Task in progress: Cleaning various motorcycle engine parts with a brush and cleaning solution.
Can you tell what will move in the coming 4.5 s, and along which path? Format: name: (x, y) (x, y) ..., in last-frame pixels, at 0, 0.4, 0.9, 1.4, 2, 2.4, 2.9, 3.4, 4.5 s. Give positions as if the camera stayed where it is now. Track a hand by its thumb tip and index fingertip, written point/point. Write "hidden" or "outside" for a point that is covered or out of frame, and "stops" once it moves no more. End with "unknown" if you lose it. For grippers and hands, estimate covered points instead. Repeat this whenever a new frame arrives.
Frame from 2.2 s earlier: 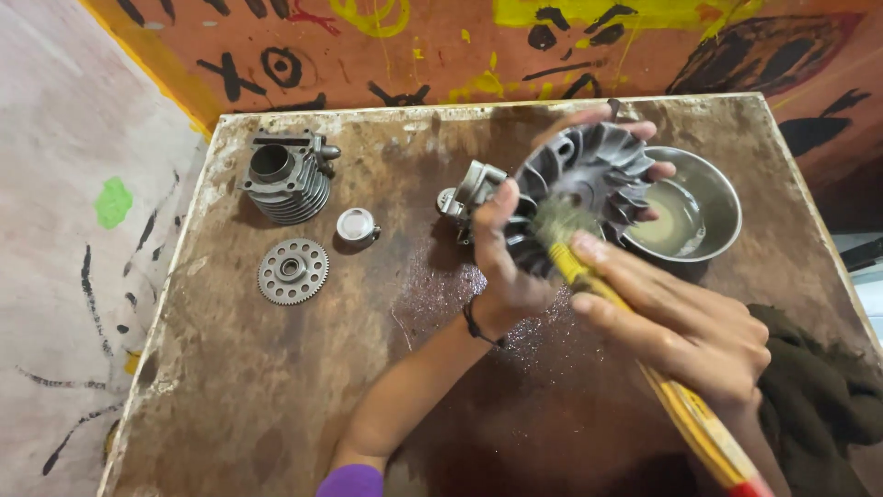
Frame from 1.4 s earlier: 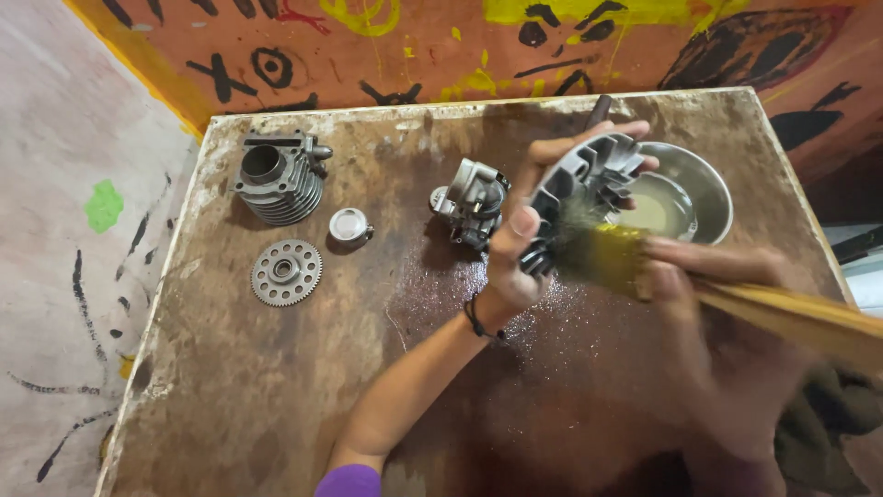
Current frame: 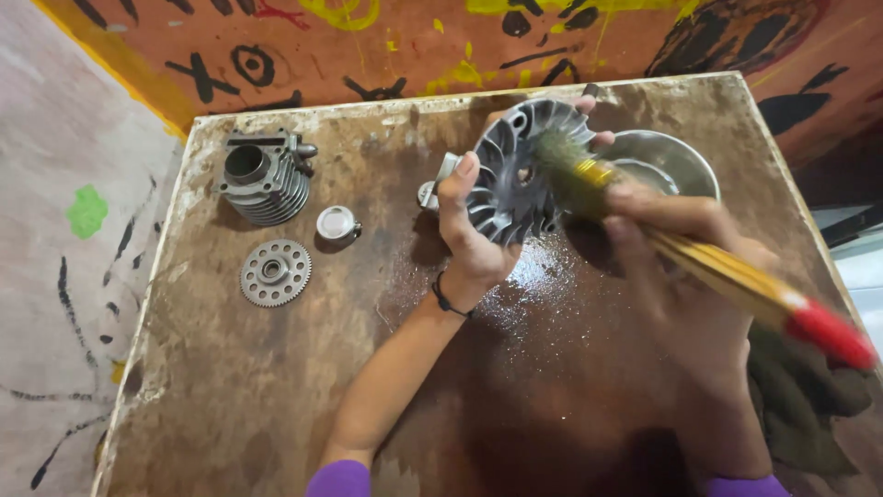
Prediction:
finned metal pulley disc: (526, 174) (515, 167) (480, 154) (477, 152) (483, 154) (500, 162) (523, 178) (510, 170) (500, 156)
yellow paintbrush with red tip: (683, 248) (649, 270) (601, 300) (656, 289) (644, 288) (648, 273) (664, 249) (666, 302) (660, 281)
left hand: (464, 159)/(515, 123) (452, 165)/(502, 138) (402, 147)/(481, 89) (403, 147)/(476, 79) (410, 150)/(486, 84) (448, 158)/(512, 99) (467, 159)/(538, 117) (450, 157)/(514, 110) (434, 127)/(514, 92)
right hand: (631, 213)/(653, 204) (624, 229)/(626, 209) (555, 257)/(558, 240) (596, 256)/(613, 249) (573, 270)/(580, 254) (593, 238)/(605, 228) (619, 216)/(635, 210) (602, 256)/(618, 249) (587, 267)/(606, 258)

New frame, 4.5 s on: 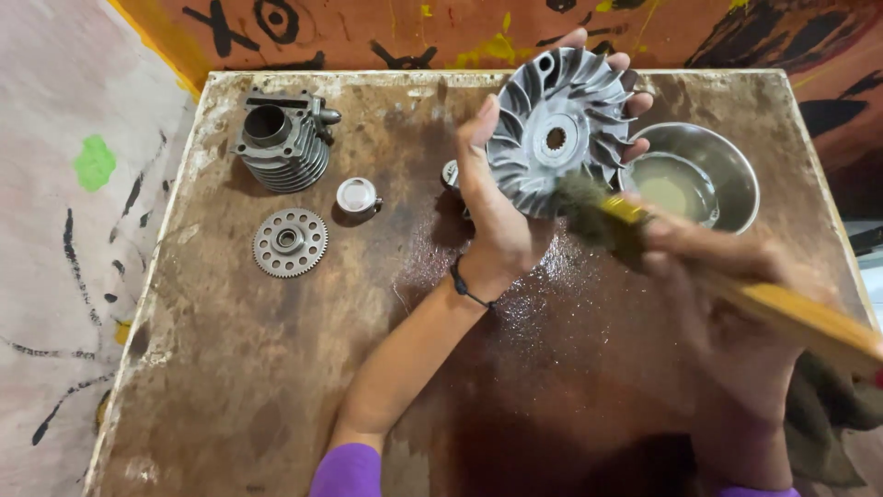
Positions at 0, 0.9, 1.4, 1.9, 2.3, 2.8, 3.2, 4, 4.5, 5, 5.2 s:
finned metal pulley disc: (556, 135) (573, 143) (564, 138) (549, 132) (548, 134) (559, 145) (570, 151) (568, 146) (615, 172) (596, 163) (619, 172)
yellow paintbrush with red tip: (724, 284) (728, 281) (771, 214) (735, 258) (756, 268) (750, 270) (750, 268) (752, 245) (755, 253) (775, 227) (753, 253)
left hand: (489, 98)/(579, 66) (517, 97)/(610, 76) (504, 95)/(596, 70) (463, 107)/(564, 48) (498, 153)/(511, 108) (474, 147)/(542, 119) (488, 159)/(545, 139) (507, 152)/(591, 75) (576, 194)/(640, 111) (548, 171)/(621, 100) (579, 186)/(634, 118)
right hand: (640, 263)/(665, 255) (681, 235)/(697, 226) (709, 208)/(724, 209) (670, 238)/(682, 223) (710, 242)/(730, 243) (695, 239)/(717, 239) (699, 244)/(734, 248) (710, 217)/(731, 217) (700, 225)/(720, 222) (763, 216)/(771, 213) (705, 217)/(719, 210)

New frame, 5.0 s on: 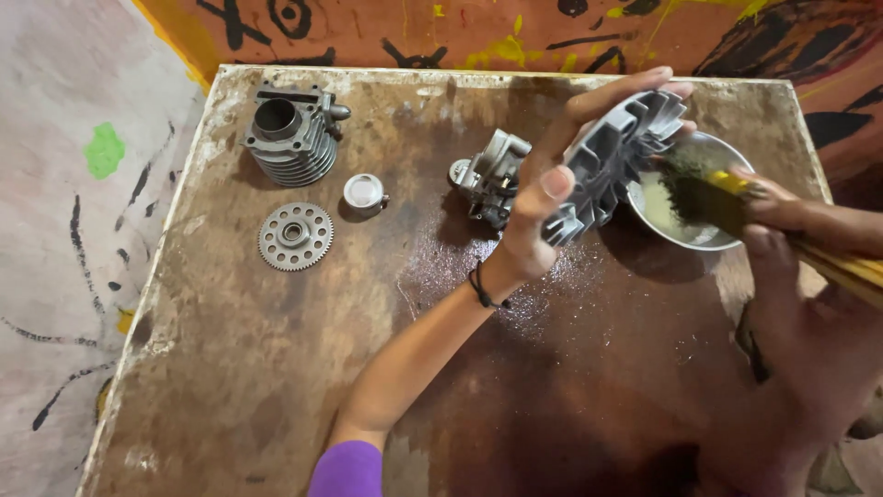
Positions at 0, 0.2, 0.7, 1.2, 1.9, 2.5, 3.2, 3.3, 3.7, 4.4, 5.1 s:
finned metal pulley disc: (611, 166) (634, 176) (630, 174) (628, 173) (629, 171) (630, 176) (620, 190) (620, 184) (621, 184) (643, 191) (655, 194)
yellow paintbrush with red tip: (786, 235) (765, 260) (801, 244) (794, 248) (734, 326) (767, 250) (728, 288) (747, 258) (735, 290) (761, 275) (761, 276)
left hand: (565, 172)/(637, 105) (594, 188)/(649, 123) (590, 183)/(657, 121) (581, 180)/(653, 117) (593, 165)/(649, 130) (574, 149)/(636, 143) (578, 121)/(632, 120) (591, 106)/(685, 124) (573, 96)/(686, 126) (578, 163)/(600, 117) (600, 167)/(628, 122)
right hand: (775, 223)/(783, 220) (716, 223)/(731, 216) (767, 223)/(772, 220) (736, 244)/(742, 230) (665, 271)/(667, 268) (704, 249)/(721, 244) (671, 246)/(682, 235) (684, 242)/(698, 238) (669, 253)/(682, 250) (719, 246)/(730, 251) (751, 271)/(753, 264)

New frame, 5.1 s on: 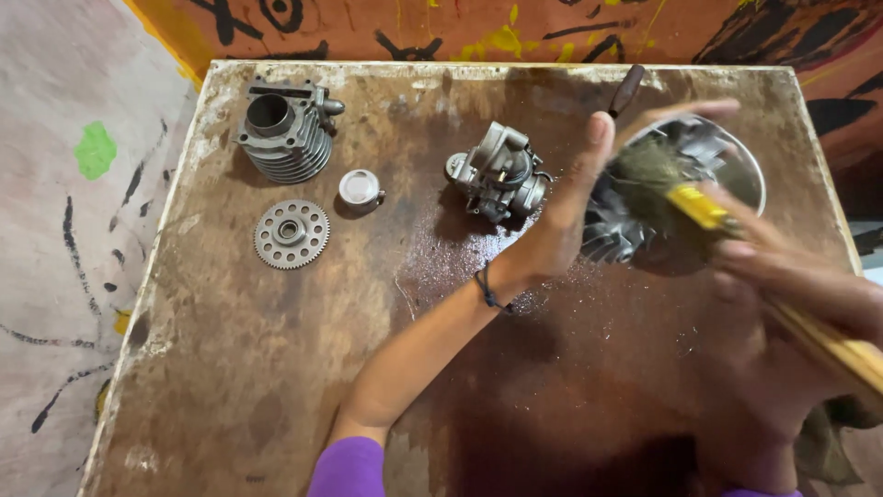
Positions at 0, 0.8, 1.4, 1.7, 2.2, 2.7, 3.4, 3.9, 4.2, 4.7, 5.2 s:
finned metal pulley disc: (648, 186) (632, 166) (620, 165) (618, 170) (615, 174) (604, 164) (611, 174) (610, 172) (611, 168) (607, 155) (608, 158)
yellow paintbrush with red tip: (756, 269) (751, 283) (718, 300) (723, 294) (721, 294) (751, 272) (783, 211) (775, 243) (750, 242) (702, 247) (705, 256)
left hand: (593, 160)/(621, 113) (586, 135)/(664, 114) (563, 158)/(597, 144) (550, 124)/(617, 125) (560, 134)/(629, 137) (556, 116)/(666, 104) (560, 143)/(602, 129) (563, 135)/(624, 125) (552, 132)/(612, 125) (539, 113)/(610, 102) (540, 102)/(632, 92)
right hand: (746, 264)/(748, 257) (707, 251)/(741, 257) (664, 262)/(684, 263) (671, 241)/(695, 239) (677, 270)/(695, 254) (696, 263)/(713, 229) (777, 202)/(802, 184) (766, 235)/(780, 163) (761, 231)/(804, 155) (694, 231)/(717, 178) (697, 241)/(709, 173)

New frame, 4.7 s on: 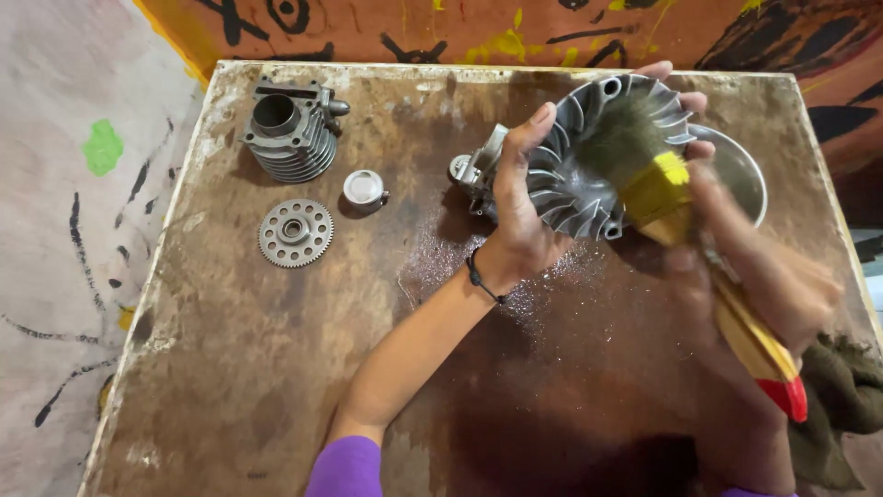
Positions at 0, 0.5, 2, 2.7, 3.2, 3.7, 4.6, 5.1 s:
finned metal pulley disc: (607, 157) (608, 160) (582, 146) (603, 155) (602, 158) (607, 159) (595, 151) (608, 158)
yellow paintbrush with red tip: (701, 248) (703, 258) (699, 254) (726, 252) (735, 229) (757, 224) (757, 236) (704, 234)
left hand: (540, 115)/(611, 105) (541, 104)/(632, 95) (515, 93)/(624, 77) (537, 109)/(642, 92) (542, 101)/(645, 96) (547, 107)/(657, 99) (533, 89)/(648, 81) (541, 93)/(655, 81)
right hand: (693, 233)/(716, 181) (696, 243)/(708, 176) (675, 246)/(688, 171) (708, 221)/(727, 177) (726, 207)/(716, 156) (756, 205)/(736, 159) (724, 210)/(740, 174) (692, 216)/(706, 182)

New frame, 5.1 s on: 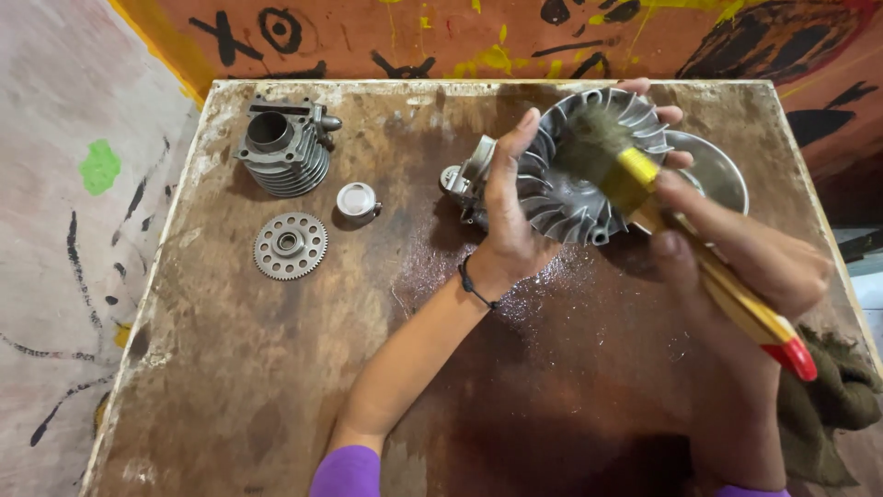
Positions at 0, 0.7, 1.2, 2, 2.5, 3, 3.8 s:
yellow paintbrush with red tip: (683, 237) (723, 256) (715, 253) (715, 269) (738, 249) (846, 228) (736, 264)
left hand: (524, 108)/(632, 94) (515, 111)/(621, 94) (511, 111)/(617, 104) (506, 126)/(571, 118) (515, 113)/(622, 101) (502, 125)/(585, 116) (516, 132)/(583, 123)
right hand: (672, 221)/(682, 189) (686, 233)/(693, 191) (673, 249)/(675, 216) (673, 248)/(682, 207) (714, 234)/(733, 199) (846, 289)/(852, 278) (696, 186)/(720, 136)

